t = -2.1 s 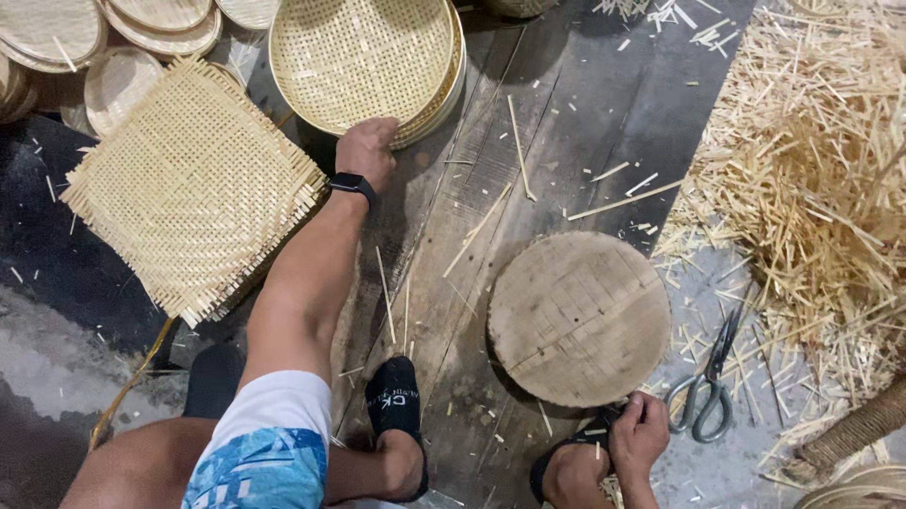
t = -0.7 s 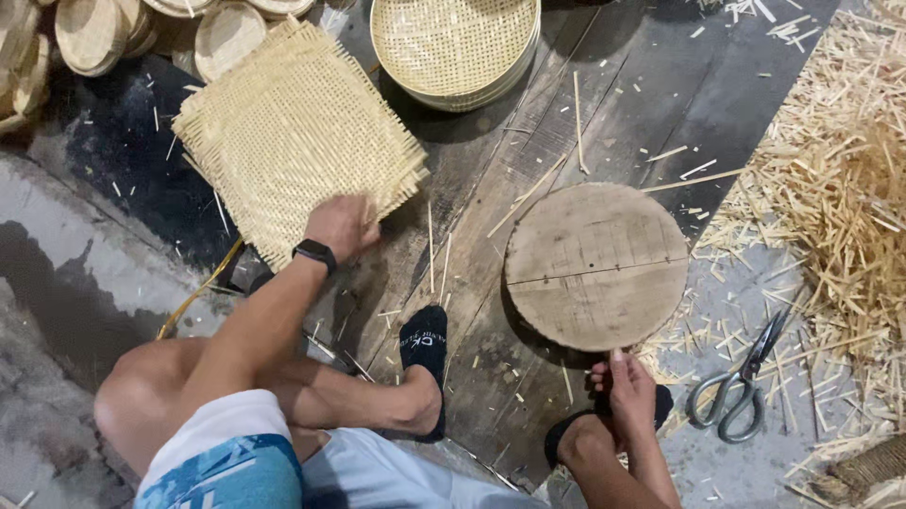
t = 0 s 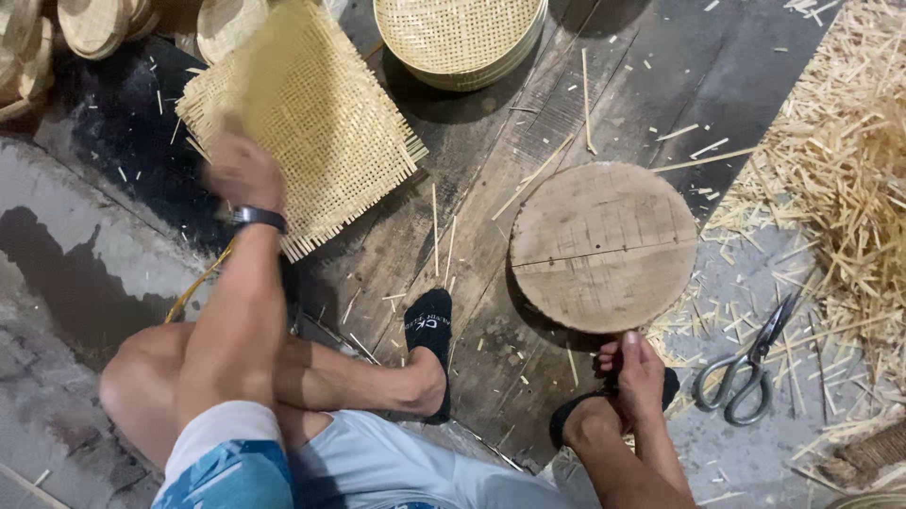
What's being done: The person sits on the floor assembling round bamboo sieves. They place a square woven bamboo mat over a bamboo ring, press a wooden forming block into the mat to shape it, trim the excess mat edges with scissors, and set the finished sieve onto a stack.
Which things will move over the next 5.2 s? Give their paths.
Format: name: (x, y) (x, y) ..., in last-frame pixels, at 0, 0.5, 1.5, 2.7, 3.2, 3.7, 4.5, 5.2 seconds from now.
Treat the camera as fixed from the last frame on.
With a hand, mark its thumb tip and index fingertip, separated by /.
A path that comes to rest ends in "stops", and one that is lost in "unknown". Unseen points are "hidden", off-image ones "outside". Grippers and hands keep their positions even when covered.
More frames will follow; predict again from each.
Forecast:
woven bamboo mat: (266, 73) (615, 260) (663, 312) (605, 273) stops
thin bamboo ring: hidden hidden hidden outside outside (682, 287) (598, 261) (598, 260)
left hand: (247, 135)/(241, 112) (529, 354)/(568, 340) (589, 367)/(598, 366) (463, 190)/(432, 145) (669, 176)/(719, 200) (540, 163)/(538, 196) (511, 226)/(505, 221) (516, 230)/(511, 224)
right hand: (631, 335)/(614, 339) (683, 325)/(678, 316) (583, 319)/(610, 281) outside outside/(771, 470) (905, 332)/(884, 286) (682, 307)/(702, 284) (685, 302)/(693, 301)

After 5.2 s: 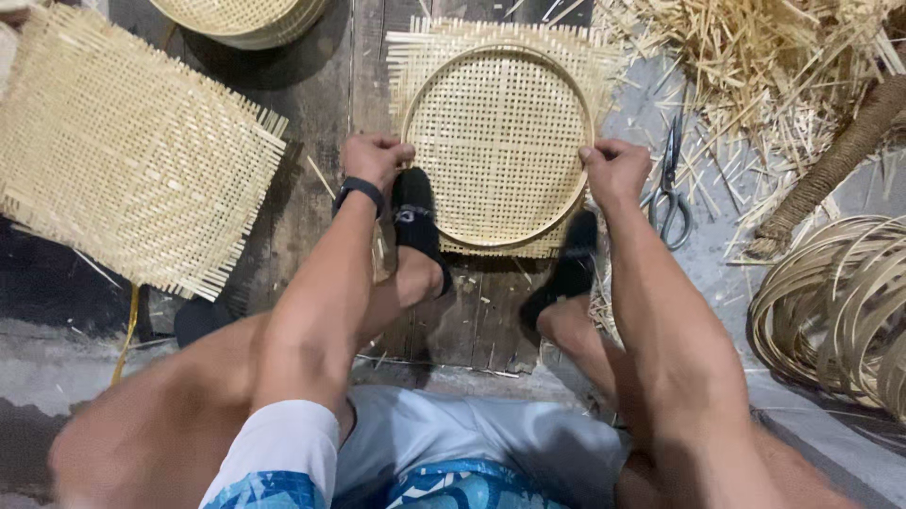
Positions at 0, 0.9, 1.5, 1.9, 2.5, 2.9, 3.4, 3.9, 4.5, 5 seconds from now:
woven bamboo mat: (498, 141) (510, 135) (497, 147) (497, 163) (499, 160) (496, 162) (505, 152) (496, 147) (492, 150) (504, 161)
thin bamboo ring: (497, 146) (506, 151) (495, 156) (496, 168) (499, 162) (499, 162) (505, 153) (496, 147) (492, 150) (504, 161)
left hand: (409, 151)/(402, 147) (496, 50)/(493, 44) (495, 52)/(483, 70) (491, 61)/(476, 79) (401, 113)/(405, 136) (409, 101)/(414, 134) (421, 82)/(422, 136) (357, 94)/(367, 117) (385, 111)/(412, 114) (393, 118)/(413, 120)
right hand: (586, 150)/(593, 146) (457, 249)/(464, 184) (540, 54)/(541, 65) (574, 104)/(564, 132) (421, 81)/(448, 89) (431, 86)/(458, 70) (439, 235)/(450, 190) (626, 122)/(650, 98) (596, 139)/(570, 141) (604, 156)/(580, 158)

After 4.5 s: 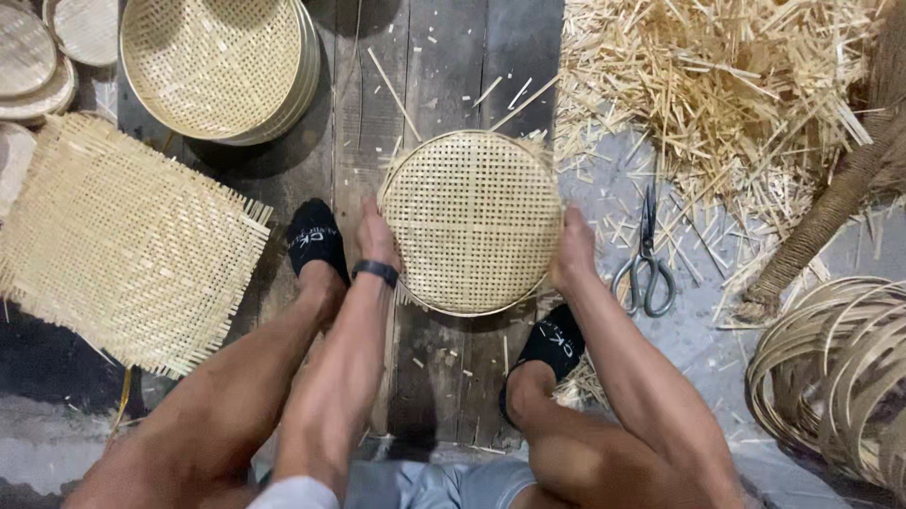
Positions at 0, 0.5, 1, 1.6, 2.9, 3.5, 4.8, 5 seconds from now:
woven bamboo mat: (471, 222) (483, 232) (481, 243) (485, 248) (482, 240) (481, 243) (465, 257) (460, 260)
thin bamboo ring: (471, 222) (483, 232) (481, 243) (485, 248) (482, 240) (481, 243) (465, 257) (460, 260)
round wooden forming block: hidden (485, 232) (481, 244) (485, 248) (482, 240) (481, 243) (464, 257) (459, 260)
dark metal scissors: (646, 254) (646, 254) (646, 254) (642, 261) (581, 274) (591, 249) (554, 229) (562, 235)
left hand: (367, 191)/(395, 190) (375, 197)/(397, 194) (454, 266)/(418, 221) (533, 265)/(496, 205) (511, 283)/(523, 233) (500, 296)/(523, 248) (486, 310)/(484, 251) (468, 311)/(484, 260)
right hand: (572, 208)/(548, 210) (580, 225)/(559, 225) (500, 249)/(503, 198) (623, 291)/(660, 276) (578, 296)/(603, 290) (599, 265)/(618, 262) (564, 247)/(596, 237) (578, 245)/(592, 236)

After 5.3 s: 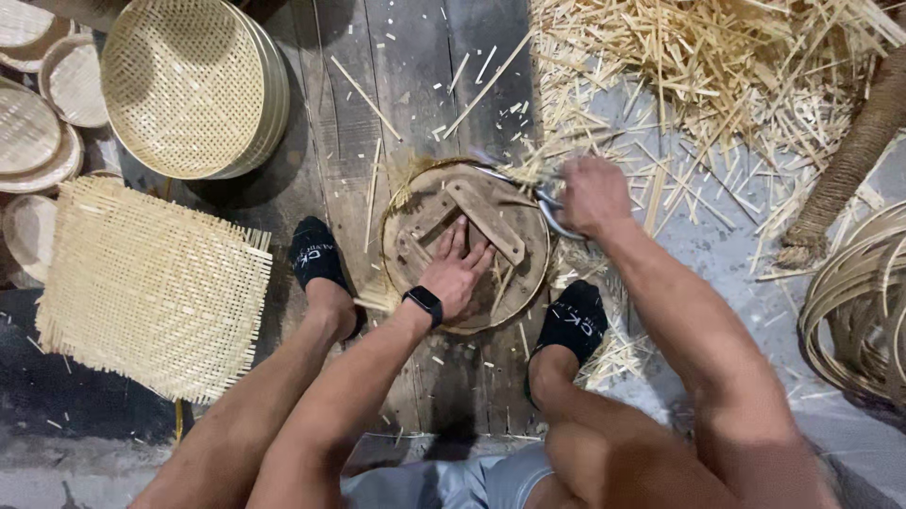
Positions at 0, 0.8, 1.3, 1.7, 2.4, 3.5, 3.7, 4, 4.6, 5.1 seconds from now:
woven bamboo mat: (464, 245) (461, 238) (460, 239) (457, 238) (459, 242) (461, 254) (463, 254) (460, 257) (459, 265) (456, 266)
thin bamboo ring: (464, 245) (461, 238) (460, 239) (457, 238) (459, 242) (461, 254) (463, 254) (460, 257) (459, 265) (456, 266)
round wooden forming block: (464, 245) (461, 239) (460, 239) (458, 240) (460, 243) (461, 255) (463, 255) (461, 258) (460, 269) (457, 269)
dark metal scissors: (538, 194) (536, 190) (542, 189) (547, 191) (556, 193) (554, 195) (545, 192) (578, 177) (671, 181) (671, 181)
left hand: (472, 298)/(488, 248) (508, 275)/(487, 208) (484, 295)/(496, 228) (520, 242)/(472, 213) (506, 287)/(486, 233) (445, 304)/(483, 286) (443, 306)/(478, 290) (443, 313)/(466, 298) (501, 207)/(505, 197) (493, 191)/(483, 186)
right hand: (569, 201)/(580, 184) (557, 203)/(581, 181) (566, 195)/(580, 185) (568, 216)/(594, 197) (579, 209)/(593, 191) (576, 214)/(588, 200) (560, 216)/(583, 181) (592, 198)/(598, 178) (522, 274)/(546, 246) (533, 261)/(540, 264)

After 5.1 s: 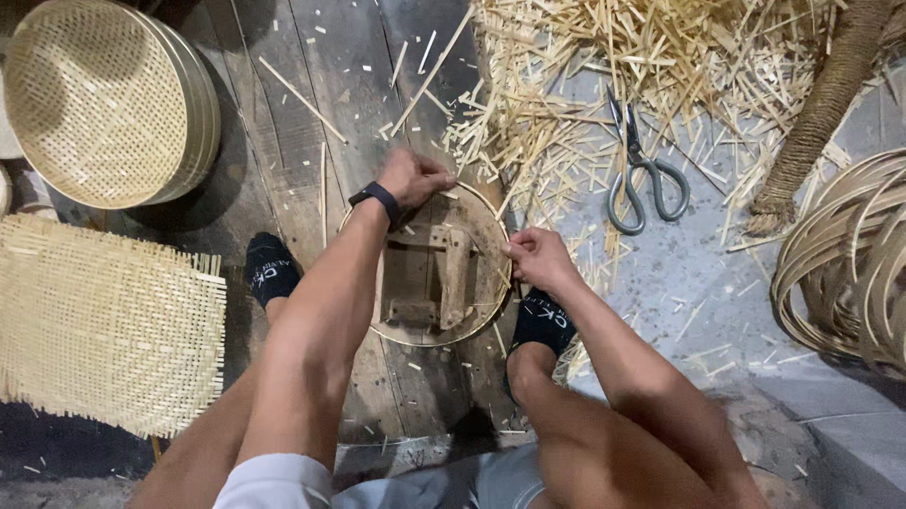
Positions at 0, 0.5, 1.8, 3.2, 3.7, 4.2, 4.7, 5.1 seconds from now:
woven bamboo mat: (425, 262) (425, 257) (390, 185) (414, 204) (178, 70) (76, 85) (100, 108) (100, 108)
thin bamboo ring: (425, 262) (425, 257) (405, 194) (414, 204) (178, 70) (76, 85) (100, 108) (100, 108)
round wooden forming block: (428, 263) (427, 260) (431, 192) hidden (381, 201) stops
woven bamboo mat: (103, 325) (103, 325) (103, 325) (103, 325) (103, 325) (103, 325) (78, 294) (60, 307)
left hand: (454, 180)/(443, 175) (365, 204)/(354, 203) (367, 267)/(352, 250) (506, 280)/(502, 245) (251, 183)/(254, 173) (184, 155)/(188, 140) (227, 275)/(141, 249) (133, 303)/(122, 287)
right hand: (503, 248)/(511, 250) (509, 262)/(515, 263) (436, 179)/(426, 169) (532, 265)/(533, 267) (538, 249)/(536, 253) (544, 249)/(541, 253) (536, 242)/(534, 245) (533, 238)/(532, 239)

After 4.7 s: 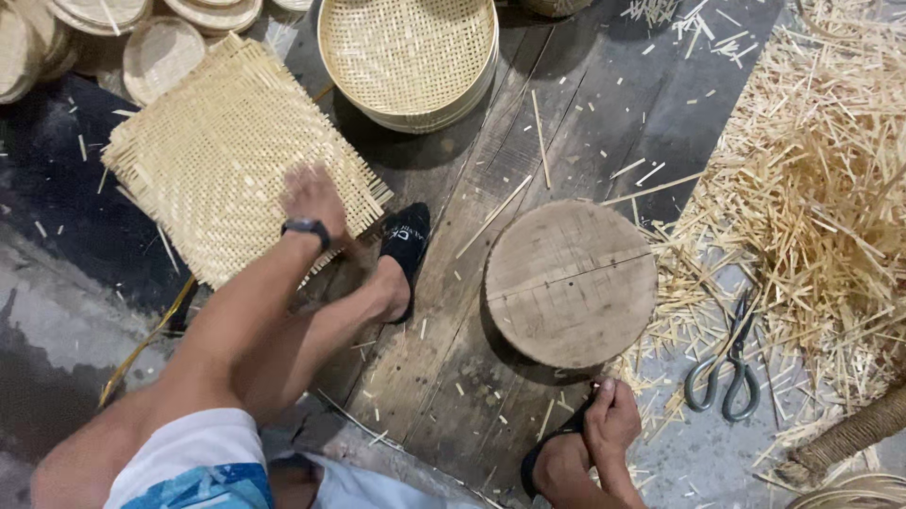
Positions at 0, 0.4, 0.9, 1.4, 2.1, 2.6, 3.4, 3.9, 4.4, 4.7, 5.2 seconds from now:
woven bamboo mat: (243, 158) (235, 160) (572, 299) (566, 291) (628, 301) (558, 301) (575, 320) stops
thin bamboo ring: hidden hidden hidden hidden hidden hidden outside (890, 375) (726, 279) (664, 318) (610, 347)
left hand: (351, 226)/(311, 161) (284, 199)/(283, 181) (532, 381)/(566, 374) (475, 261)/(466, 252) (542, 345)/(544, 341) (462, 271)/(450, 258) (434, 216)/(384, 173) (628, 276)/(669, 285) (638, 329)/(640, 334) (568, 218)/(562, 202) (511, 222)/(493, 256)
right hand: (608, 382)/(600, 381) (608, 377)/(601, 375) (661, 348)/(638, 334) (628, 343)/(658, 339) (548, 351)/(570, 314) (571, 363)/(611, 328) outside outside (833, 408)/(820, 340) (889, 370)/(813, 369) (799, 348)/(778, 386)

